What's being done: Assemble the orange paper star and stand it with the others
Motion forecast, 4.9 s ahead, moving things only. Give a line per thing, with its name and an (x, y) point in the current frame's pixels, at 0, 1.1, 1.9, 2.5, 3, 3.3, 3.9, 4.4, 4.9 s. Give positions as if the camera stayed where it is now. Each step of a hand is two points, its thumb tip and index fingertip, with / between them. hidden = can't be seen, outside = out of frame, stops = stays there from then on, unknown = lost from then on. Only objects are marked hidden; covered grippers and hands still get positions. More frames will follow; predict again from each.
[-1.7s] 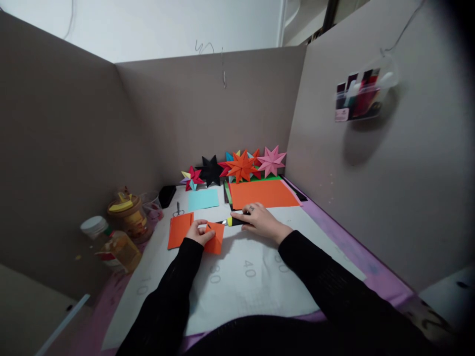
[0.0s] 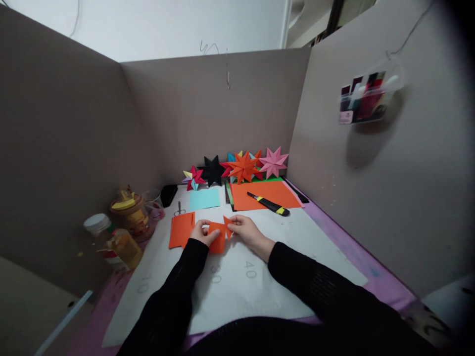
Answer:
small orange paper square: (216, 237) (225, 226) (203, 219) (212, 224) (222, 228) (229, 223) (217, 228) (221, 223) (221, 221)
small orange paper square: (228, 226) (224, 240) (224, 240) (234, 213) (264, 215) stops
left hand: (221, 229)/(210, 225) (229, 231)/(224, 221) (201, 215)/(200, 227) (213, 222)/(209, 225) (222, 230)/(215, 229) (220, 226)/(214, 224) (217, 226)/(211, 225) (218, 223)/(213, 220) (220, 224)/(219, 229)
right hand: (228, 226)/(228, 224) (229, 227)/(228, 218) (228, 229)/(226, 227) (238, 210)/(238, 208) (221, 225)/(223, 221) (230, 220)/(231, 215) (229, 230)/(222, 230) (227, 223)/(231, 226) (228, 221)/(230, 223)

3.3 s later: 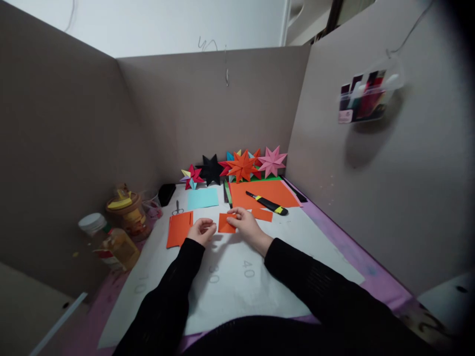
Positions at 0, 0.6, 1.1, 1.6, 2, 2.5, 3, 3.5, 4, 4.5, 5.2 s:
small orange paper square: (227, 222) (215, 228) (219, 222) (218, 220) (218, 222) (219, 223) (219, 223) (221, 224) stops
left hand: (218, 226)/(211, 224) (215, 225)/(209, 224) (216, 222)/(211, 219) (217, 224)/(216, 229) (217, 224)/(215, 229) (218, 223)/(214, 231) (218, 223)/(208, 234) (220, 226)/(217, 222) (220, 226)/(217, 226) (219, 226)/(217, 224) (217, 226)/(218, 233)
right hand: (228, 219)/(229, 214) (226, 230)/(220, 229) (225, 222)/(229, 225) (226, 221)/(228, 222) (226, 220)/(231, 224) (226, 221)/(234, 220) stops

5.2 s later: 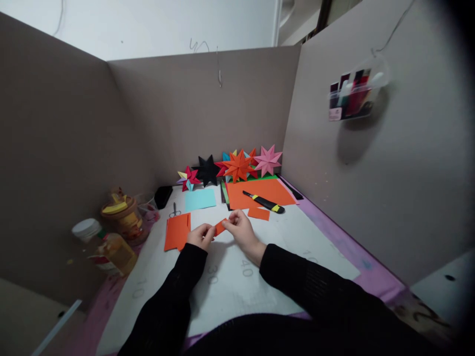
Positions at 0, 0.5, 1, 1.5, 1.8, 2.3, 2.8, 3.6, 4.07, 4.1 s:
small orange paper square: (220, 227) (220, 222) (217, 221) (218, 244) (209, 237) (209, 234) (215, 229) (211, 225) (207, 232) (207, 232)
left hand: (215, 227)/(215, 234) (214, 228)/(214, 234) (212, 226)/(212, 233) (220, 230)/(217, 234) (206, 223)/(205, 228) (209, 222)/(207, 228) (215, 231)/(213, 215) (215, 228)/(211, 216) (211, 226)/(206, 216) (211, 226)/(206, 216)
right hand: (225, 221)/(231, 219) (216, 230)/(220, 231) (227, 215)/(228, 217) (222, 240)/(223, 242) (218, 245)/(219, 245) (218, 229)/(221, 233) (219, 229)/(220, 233) (217, 234)/(217, 217) (223, 236)/(211, 227) (223, 238)/(209, 232)

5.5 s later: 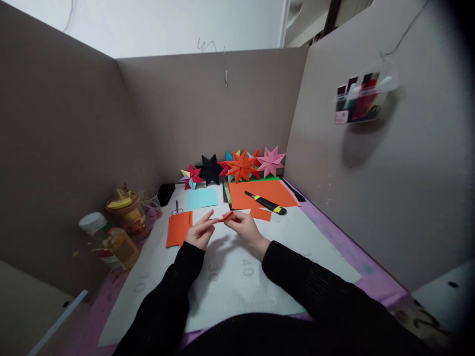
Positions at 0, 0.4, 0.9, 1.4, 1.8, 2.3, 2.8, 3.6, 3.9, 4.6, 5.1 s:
left hand: (214, 227)/(218, 220) (216, 226)/(219, 218) (216, 223)/(215, 219) (220, 226)/(217, 222) (222, 227)/(216, 224) (222, 226)/(216, 226) (223, 227)/(213, 229) (222, 225)/(208, 222) (221, 225)/(207, 223) (217, 228)/(211, 218) (221, 232)/(223, 229)

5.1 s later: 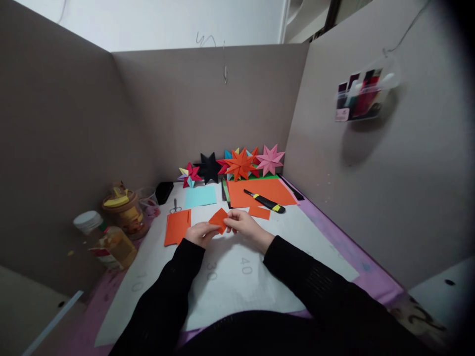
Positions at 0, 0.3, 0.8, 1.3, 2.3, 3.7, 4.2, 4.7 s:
small orange paper square: (219, 221) (217, 220) (216, 218) (214, 214) (215, 216) (209, 220) (212, 222) (218, 216)
left hand: (219, 230)/(222, 228) (217, 229)/(218, 223) (218, 227)/(217, 227) (219, 223)/(214, 224) (218, 222)/(211, 226) (214, 221)/(202, 217) (220, 225)/(208, 216) (212, 222)/(202, 214)

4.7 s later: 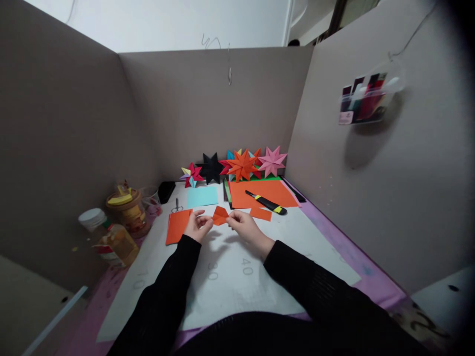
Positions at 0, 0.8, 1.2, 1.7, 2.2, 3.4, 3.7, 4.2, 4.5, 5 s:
small orange paper square: (220, 216) (214, 223) (221, 215) (220, 218) (220, 219) (220, 226) (221, 226) (220, 226) (220, 225) (224, 222)
left hand: (214, 222)/(204, 214) (222, 228)/(210, 219) (221, 227)/(210, 219) (220, 224)/(212, 218) (220, 224)/(216, 228) (219, 231)/(217, 234) (219, 232)/(215, 235) (219, 231)/(214, 233) (221, 230)/(210, 222) (215, 224)/(204, 218)
right hand: (228, 220)/(231, 224) (223, 227)/(225, 230) (229, 220)/(232, 224) (227, 221)/(231, 227) (225, 223)/(228, 228) (228, 229)/(226, 231) (228, 229)/(226, 232) (227, 228)/(225, 227) (226, 228)/(226, 210) (228, 223)/(229, 212)

